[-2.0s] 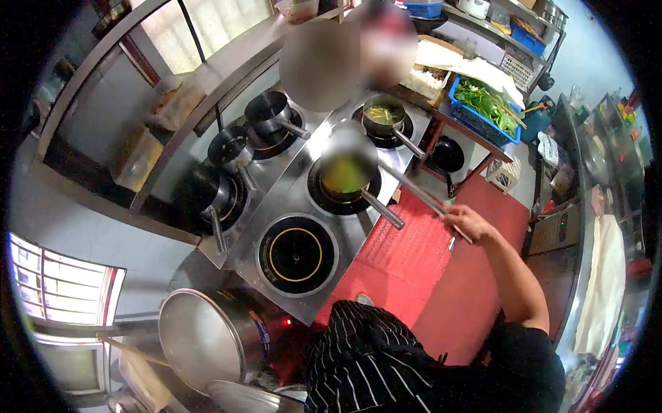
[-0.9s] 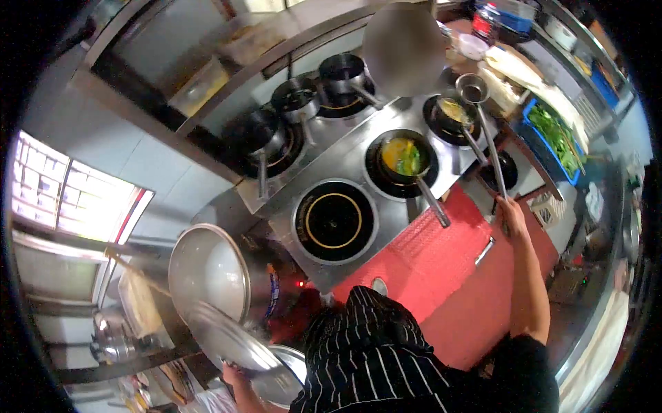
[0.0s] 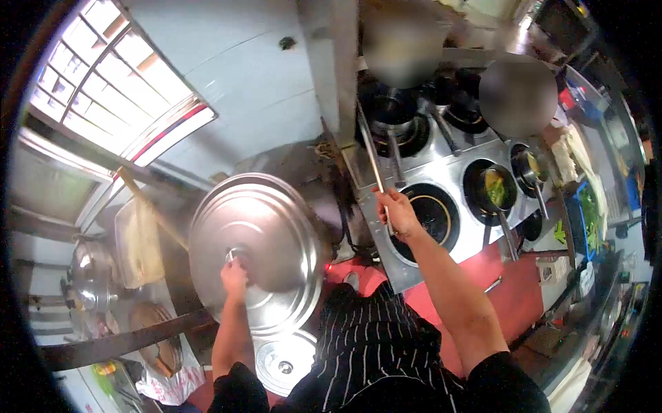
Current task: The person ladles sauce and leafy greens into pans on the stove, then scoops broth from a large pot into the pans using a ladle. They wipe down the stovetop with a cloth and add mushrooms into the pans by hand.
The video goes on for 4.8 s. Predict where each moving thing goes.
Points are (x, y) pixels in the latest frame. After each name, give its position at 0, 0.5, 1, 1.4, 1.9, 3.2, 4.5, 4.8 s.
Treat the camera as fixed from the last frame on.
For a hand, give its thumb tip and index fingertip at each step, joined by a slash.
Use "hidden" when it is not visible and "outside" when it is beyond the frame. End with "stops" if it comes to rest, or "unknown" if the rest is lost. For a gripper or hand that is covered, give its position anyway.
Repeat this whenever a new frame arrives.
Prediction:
long-handled steel ladle: (369, 145) (359, 166) (358, 173) (358, 173) (358, 173) (358, 173) hidden hidden
large steel stockpot lid: (253, 258) (251, 244) (256, 243) (255, 245) (257, 244) (257, 244) hidden hidden
left hand: (235, 257)/(240, 265) (235, 241)/(239, 248) (237, 237)/(237, 242) (237, 237)/(238, 237) (385, 253)/(376, 246) (512, 230)/(509, 236) (545, 253)/(543, 255) (569, 288)/(566, 289)
right hand: (378, 193)/(373, 194) (355, 198)/(357, 201) (425, 235)/(417, 218) unknown

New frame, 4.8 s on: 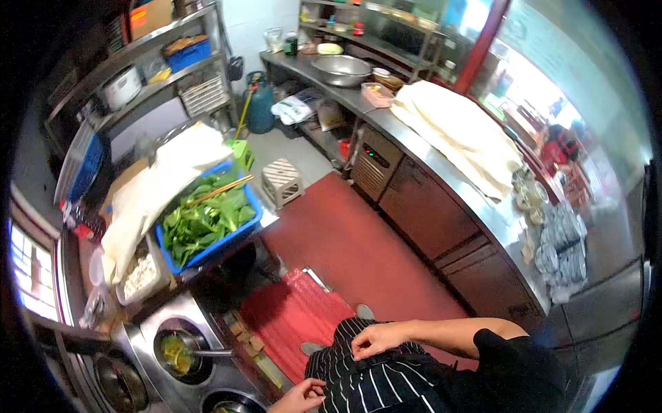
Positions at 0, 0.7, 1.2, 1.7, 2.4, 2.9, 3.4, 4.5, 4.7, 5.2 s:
small beige wiping cloth: (528, 248) (528, 248) (528, 248) (528, 248) (515, 217) (509, 201) (518, 228) (382, 381) (379, 408) outside
left hand: (328, 395)/(328, 390) (431, 344)/(425, 343) (470, 275)/(464, 279) (448, 239)/(444, 244) (464, 231)/(464, 235) (451, 263)/(452, 268) (462, 261)/(461, 266) (387, 383)/(373, 381) outside/(366, 412) outside
right hand: (361, 357)/(363, 356) (479, 318)/(478, 314) (506, 276)/(506, 281) (514, 249)/(519, 241) (517, 222)/(518, 213) (508, 201)/(508, 194) (514, 229)/(517, 224) (386, 381)/(384, 385) (390, 409)/(375, 411) outside

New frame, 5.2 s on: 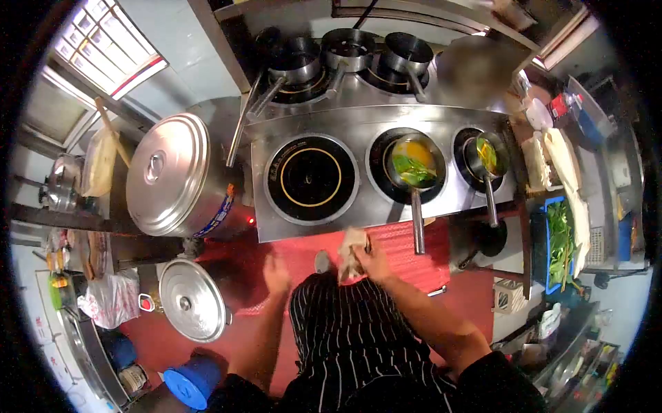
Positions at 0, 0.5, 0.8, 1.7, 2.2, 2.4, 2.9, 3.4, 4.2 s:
small beige wiping cloth: (352, 254) (349, 165) (354, 127) (297, 138) (294, 205) (304, 147) (353, 130) (299, 102) (266, 160)
left hand: (282, 256)/(283, 251) (254, 206)/(258, 217) (256, 207)/(260, 218) (256, 209)/(259, 217) (256, 210)/(260, 219) (256, 206)/(260, 215) stops
right hand: (355, 247)/(358, 240) (342, 182)/(344, 163) (344, 137)/(349, 123) (292, 154)/(285, 137) (309, 212)/(301, 202) (299, 165)/(293, 154) (350, 141)/(348, 131) (313, 113)/(302, 99) (268, 178)/(258, 168)

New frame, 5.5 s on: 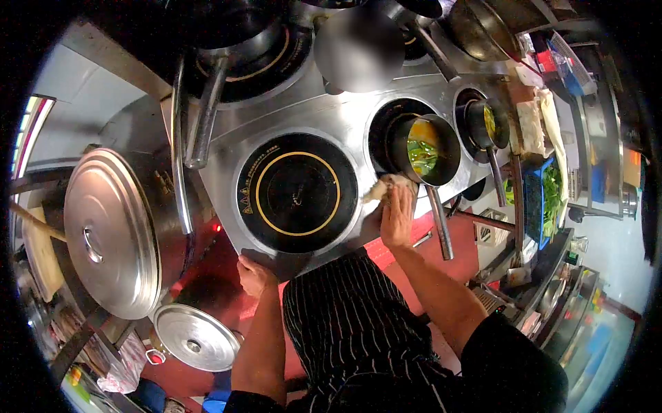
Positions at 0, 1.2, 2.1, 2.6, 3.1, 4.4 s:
small beige wiping cloth: (391, 190) (485, 135) (460, 113) (416, 97) (456, 142) (479, 162)
left hand: (241, 255)/(243, 257) (455, 221)/(445, 214) (441, 219)/(437, 226) stops
right hand: (385, 203)/(392, 183) (481, 168)/(485, 151) (473, 128)/(463, 118) (425, 104)/(413, 103) (454, 152)/(450, 136) (475, 169)/(483, 156)

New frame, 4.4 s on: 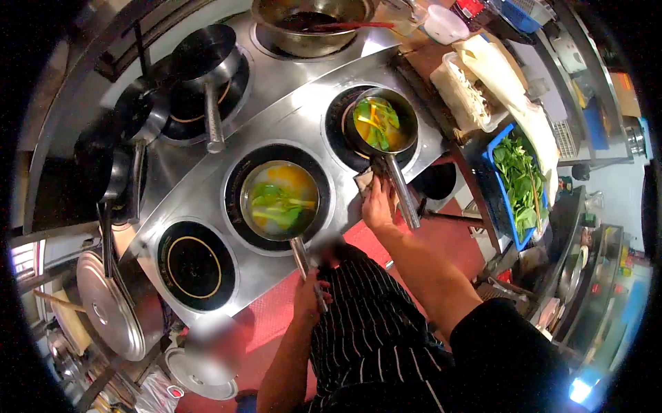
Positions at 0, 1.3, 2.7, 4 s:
small beige wiping cloth: (369, 181) (424, 141) (385, 76) (418, 15)
left hand: (314, 271)/(319, 273) (408, 186)/(407, 194) (400, 197)/(397, 193) (340, 230)/(323, 226)
right hand: (366, 192)/(374, 172) (430, 162)/(422, 144) (389, 81)/(385, 75) (440, 45)/(432, 44)

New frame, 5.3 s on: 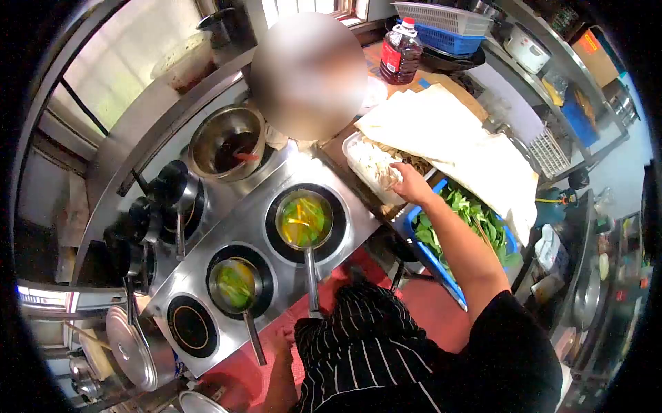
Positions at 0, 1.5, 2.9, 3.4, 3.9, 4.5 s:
left hand: (281, 329)/(285, 327) (295, 304)/(286, 290) (303, 296)/(296, 276) (304, 296)/(298, 276) (308, 296)/(302, 278) (303, 300)/(300, 275)
right hand: (393, 186)/(391, 167) (365, 245)/(366, 248) (338, 269)/(338, 258) (296, 300)/(298, 291) (298, 307)/(299, 300) (369, 350)/(371, 343)

